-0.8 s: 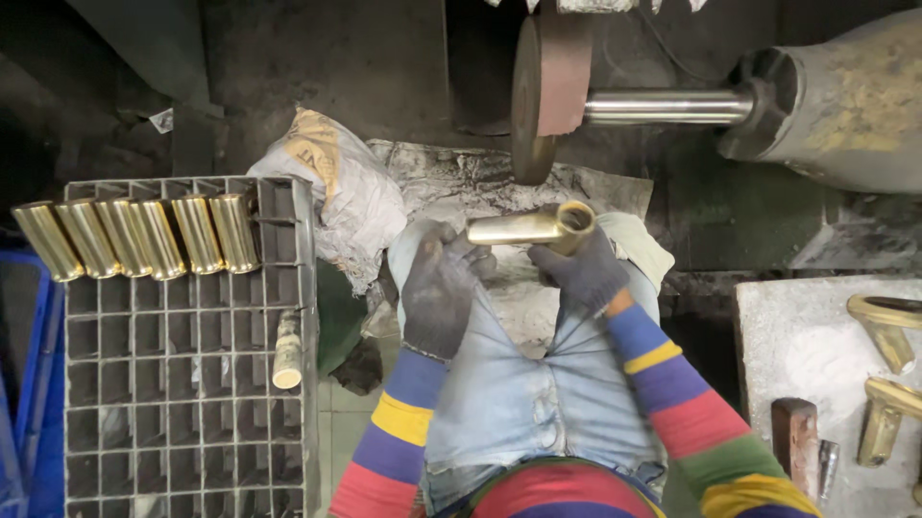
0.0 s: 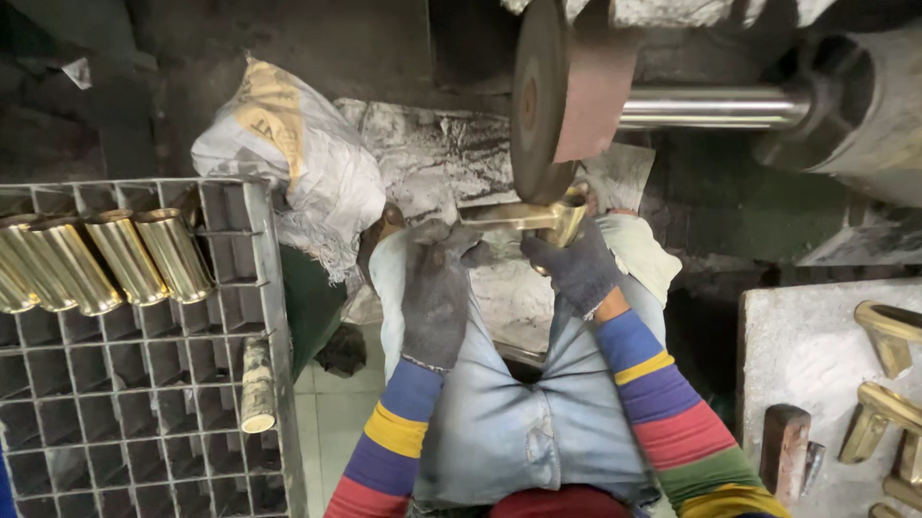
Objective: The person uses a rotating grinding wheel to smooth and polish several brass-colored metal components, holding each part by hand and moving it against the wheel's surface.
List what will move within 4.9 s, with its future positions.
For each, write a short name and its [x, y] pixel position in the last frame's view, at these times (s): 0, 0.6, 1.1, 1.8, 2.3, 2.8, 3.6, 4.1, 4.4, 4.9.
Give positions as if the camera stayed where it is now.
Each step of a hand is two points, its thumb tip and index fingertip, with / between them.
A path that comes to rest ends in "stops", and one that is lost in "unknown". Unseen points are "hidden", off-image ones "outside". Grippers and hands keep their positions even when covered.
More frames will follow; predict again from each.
brass faucet body with spout: [539, 217] [541, 213] [541, 183] [545, 301] [506, 281] [502, 224] [503, 201] [500, 248] [519, 272] [516, 219]
left hand: [434, 263]/[452, 237] [438, 243]/[445, 218] [468, 216]/[464, 181] [516, 347]/[498, 288] [514, 290]/[497, 257] [485, 253]/[487, 210] [479, 242]/[494, 195] [465, 294]/[483, 291] [490, 311]/[488, 282] [485, 212]/[487, 196]
right hand: [527, 242]/[533, 229] [519, 239]/[526, 232] [525, 209]/[523, 209] [528, 320]/[504, 306] [518, 302]/[552, 241] [520, 245]/[547, 232] [524, 218]/[555, 214] [523, 259]/[559, 255] [540, 288]/[575, 285] [538, 231]/[569, 231]

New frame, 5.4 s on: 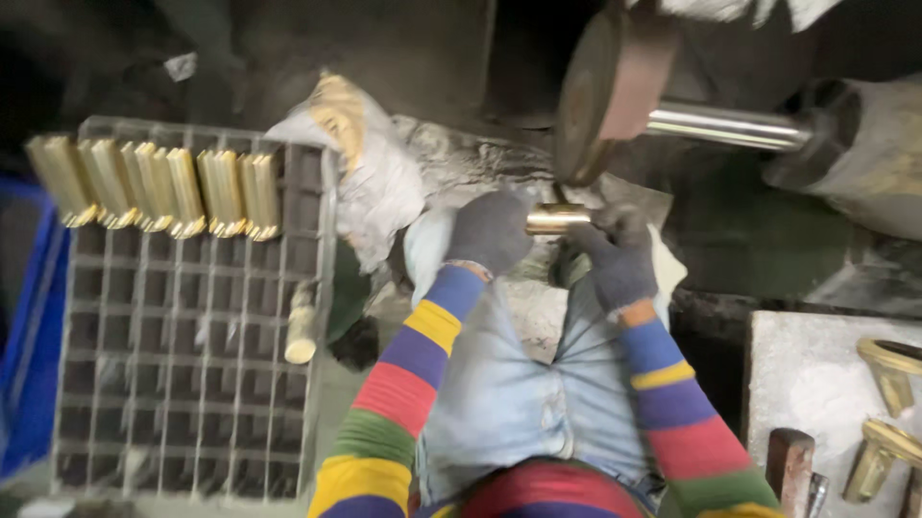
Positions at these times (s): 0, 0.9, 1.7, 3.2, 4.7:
brass faucet body with spout: [555, 219] [578, 328] [550, 308] [577, 270] [575, 204]
pale wrapped wooden dowel: [301, 325] [299, 293] [506, 378] [503, 280] [507, 196]
left hand: [525, 227]/[527, 208] [323, 292]/[295, 277] [483, 378]/[477, 343] [478, 249]/[490, 259] [485, 169]/[490, 191]
right hand: [574, 231]/[599, 226] [519, 383]/[525, 346] [522, 345]/[540, 317] [611, 287]/[613, 271] [606, 219]/[604, 218]

